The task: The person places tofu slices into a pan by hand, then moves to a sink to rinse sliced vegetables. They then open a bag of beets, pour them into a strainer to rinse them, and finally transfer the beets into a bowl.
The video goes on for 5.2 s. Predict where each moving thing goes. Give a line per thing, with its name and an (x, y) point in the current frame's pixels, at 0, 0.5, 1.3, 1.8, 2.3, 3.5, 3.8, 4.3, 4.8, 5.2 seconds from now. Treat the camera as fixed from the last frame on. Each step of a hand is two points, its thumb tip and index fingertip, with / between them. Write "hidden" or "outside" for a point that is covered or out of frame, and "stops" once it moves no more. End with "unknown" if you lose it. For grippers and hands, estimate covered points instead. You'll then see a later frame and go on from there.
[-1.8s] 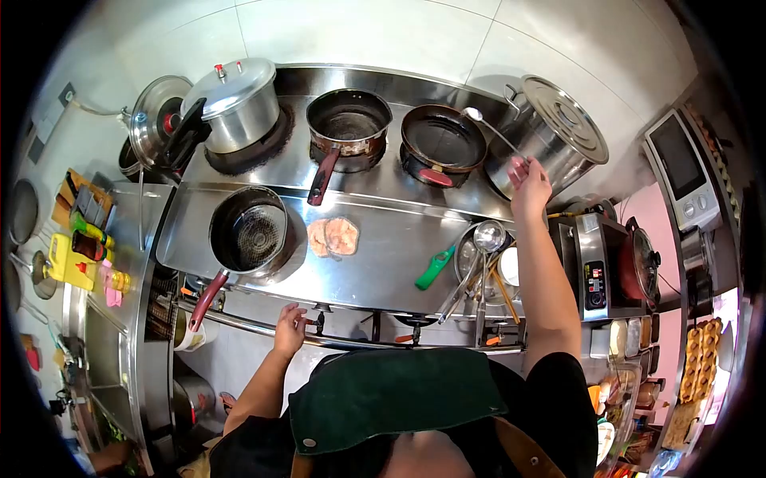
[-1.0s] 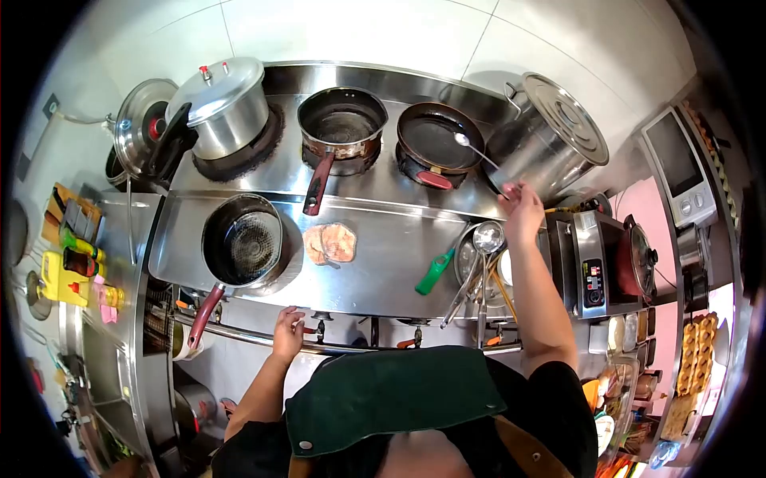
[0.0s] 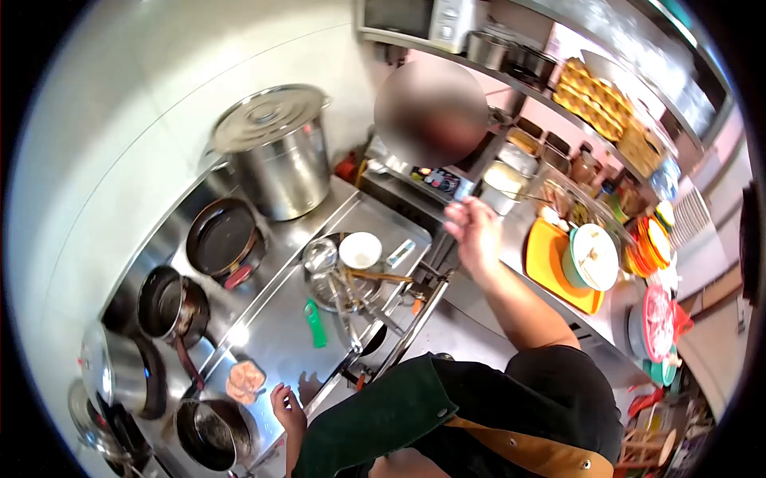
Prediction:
long metal spoon: (392, 197) (501, 192) (515, 193) hidden hidden hidden hidden hidden hidden hidden
white tofu bowl nested in teal basin: (592, 257) (592, 257) (590, 259) (547, 264) (299, 393) (241, 394) stops
white tofu slice: hidden hidden hidden hidden hidden hidden (261, 413) (256, 400) (229, 230) (223, 240)
left hand: (290, 393)/(289, 389) (411, 324)/(413, 319) (578, 260)/(565, 247) (526, 292)/(507, 282) (300, 431)/(287, 431) (259, 418)/(253, 420) (269, 421)/(258, 418) (261, 416)/(248, 413) (230, 404)/(223, 397) (254, 407)/(241, 402)
right hand: (475, 200)/(464, 199) (528, 170)/(526, 171) (603, 284)/(602, 279) (576, 284)/(571, 268) (339, 376)/(331, 369) (276, 405)/(259, 406) (269, 407)/(255, 408) (263, 398)/(258, 393) (223, 230)/(225, 221) (221, 237)/(219, 226)

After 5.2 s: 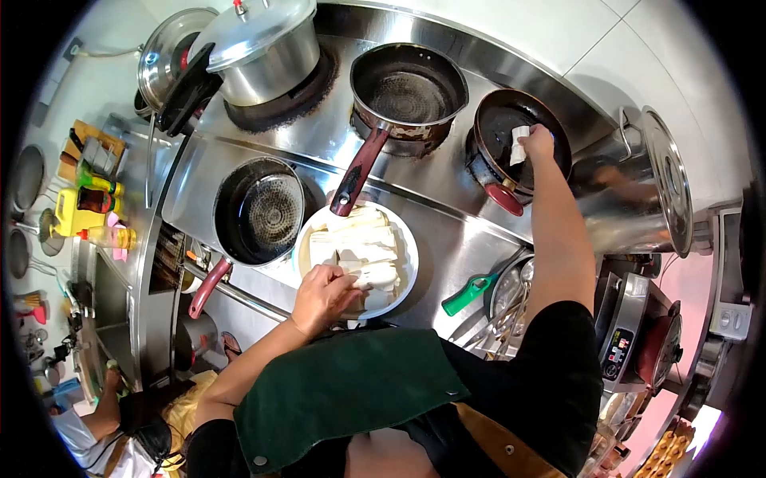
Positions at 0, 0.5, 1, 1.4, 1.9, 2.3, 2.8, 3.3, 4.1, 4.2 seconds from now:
white tofu slice: (518, 145) (503, 139) stops
white tofu slice: hidden hidden (370, 295) (372, 269) (532, 153) (523, 150) (519, 153) (518, 151) (517, 143) (517, 143)
left hand: (354, 296)/(354, 279) (352, 298)/(355, 288) (357, 304)/(359, 294) (349, 296)/(343, 286) (365, 291)/(371, 275) (361, 294)/(374, 279) (363, 288)/(367, 277) (371, 291)/(374, 281) (389, 257)/(392, 244) (387, 256)/(387, 244)
right hand: (521, 140)/(531, 133) (507, 137)/(508, 132) (381, 302)/(375, 290) (379, 283)/(379, 273) (529, 151)/(534, 147) (526, 154)/(533, 147) (521, 157)/(520, 150) (522, 156)/(517, 150) (406, 259)/(401, 240) (424, 249)/(418, 235)

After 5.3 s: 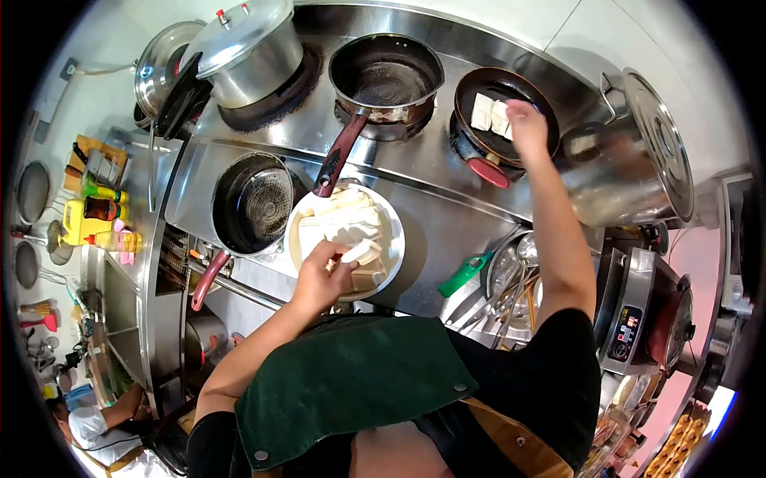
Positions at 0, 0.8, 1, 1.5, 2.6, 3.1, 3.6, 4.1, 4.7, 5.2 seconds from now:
white tofu slice: (357, 251) (539, 132) (533, 129) (531, 123) hidden (535, 132) stops
white tofu slice: hidden hidden hidden hidden (506, 122) (477, 129) (486, 136) stops
white tofu slice: hidden hidden hidden hidden hidden hidden (361, 270) (539, 121) (514, 147) (512, 148)
left hand: (352, 266)/(347, 254) (327, 279)/(321, 270) (324, 291)/(320, 280) (331, 290)/(336, 275) (337, 288)/(339, 267) (339, 284)/(343, 268) (352, 289)/(344, 273) (309, 257)/(309, 228) (308, 251)/(309, 232) (306, 252)/(309, 235)
right hand: (507, 109)/(506, 106) (541, 123)/(552, 124) (536, 122)/(542, 123) (526, 135)/(526, 133) (512, 136)/(517, 125) (486, 135)/(480, 128) (365, 281)/(358, 268) (539, 133)/(540, 126) (538, 143)/(543, 137) (530, 156)/(530, 155)

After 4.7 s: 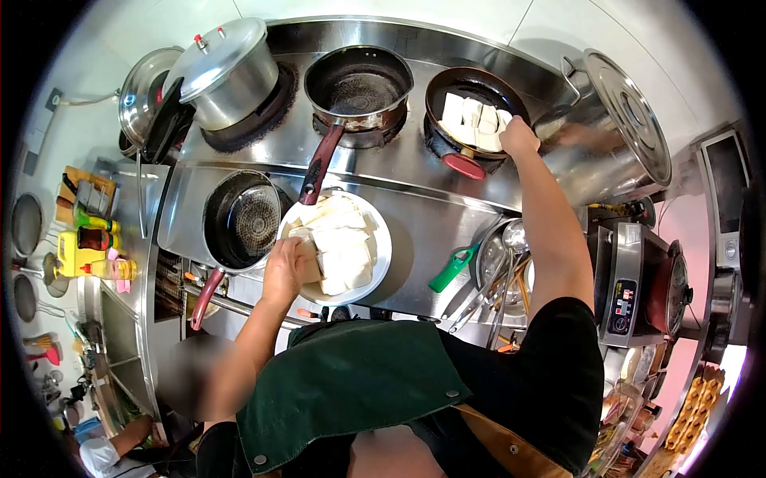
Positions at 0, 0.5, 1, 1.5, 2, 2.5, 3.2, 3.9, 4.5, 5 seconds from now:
white tofu slice: (305, 255) (305, 255) (306, 256) (308, 261) (348, 249) (478, 130) (473, 88) hidden hidden hidden
left hand: (300, 259)/(299, 240) (297, 259)/(299, 243) (299, 257)/(301, 241) (302, 257)/(300, 241) (330, 268)/(328, 254) (323, 269)/(315, 245) (297, 297)/(289, 280) (262, 366)/(260, 365) (230, 416)/(230, 416) (187, 396)/(187, 395)
right hand: (509, 133)/(514, 127) (503, 146)/(503, 145) (481, 141)/(481, 139) (495, 134)/(496, 136) (395, 233)/(382, 199) (487, 126)/(491, 115) (488, 90)/(488, 86) (381, 89)/(374, 70) (177, 402)/(176, 398) (178, 297)/(179, 290)

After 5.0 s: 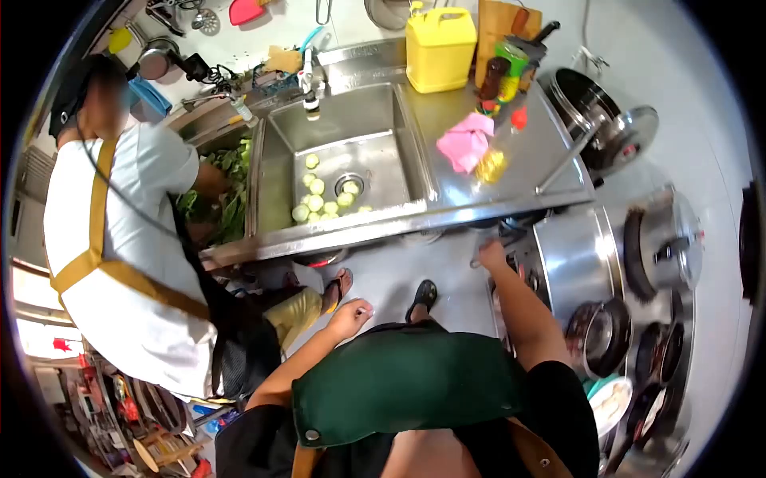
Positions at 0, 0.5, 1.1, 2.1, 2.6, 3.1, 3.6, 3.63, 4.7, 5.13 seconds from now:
stainless steel bowl: hidden hidden hidden (433, 165) (323, 127) (310, 126) hidden hidden (354, 167) (363, 156)
clear bottle of yellow liquid with red cap: (499, 152) (499, 152) (499, 152) (499, 152) (499, 152) (499, 152) (499, 152) (499, 152) (499, 152) (516, 127)
left hand: (370, 314)/(367, 310) (386, 256)/(383, 254) (409, 220)/(407, 218) (312, 66)/(291, 59) (314, 152)/(323, 157) (306, 157)/(298, 152) (324, 147)/(319, 138) (321, 142)/(317, 135) (338, 183)/(325, 165) (337, 171)/(337, 146)
right hand: (477, 248)/(479, 243) (500, 197)/(504, 194) (499, 227)/(496, 222) (465, 173)/(466, 161) (341, 157)/(338, 155) (295, 152)/(292, 154) (325, 134)/(325, 140) (325, 135)/(325, 140) (434, 168)/(463, 171) (493, 138)/(524, 150)

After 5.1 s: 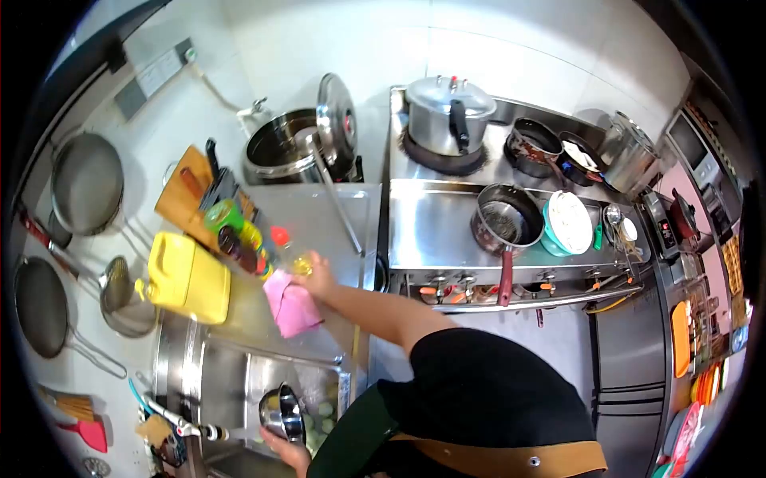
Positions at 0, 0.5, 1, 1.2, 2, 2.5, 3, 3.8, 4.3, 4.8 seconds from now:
stainless steel bowl: (283, 415) (266, 406) (375, 292) (414, 248) (438, 221) (438, 221) (438, 221) hidden hidden hidden
pink cloth: (291, 304) (291, 304) (291, 304) (291, 304) (291, 304) (290, 308) (259, 312) (249, 317) stops
left hand: (287, 435)/(262, 428) (271, 438)/(248, 432) unknown
right hand: (296, 280)/(316, 251) (398, 298)/(391, 268) unknown

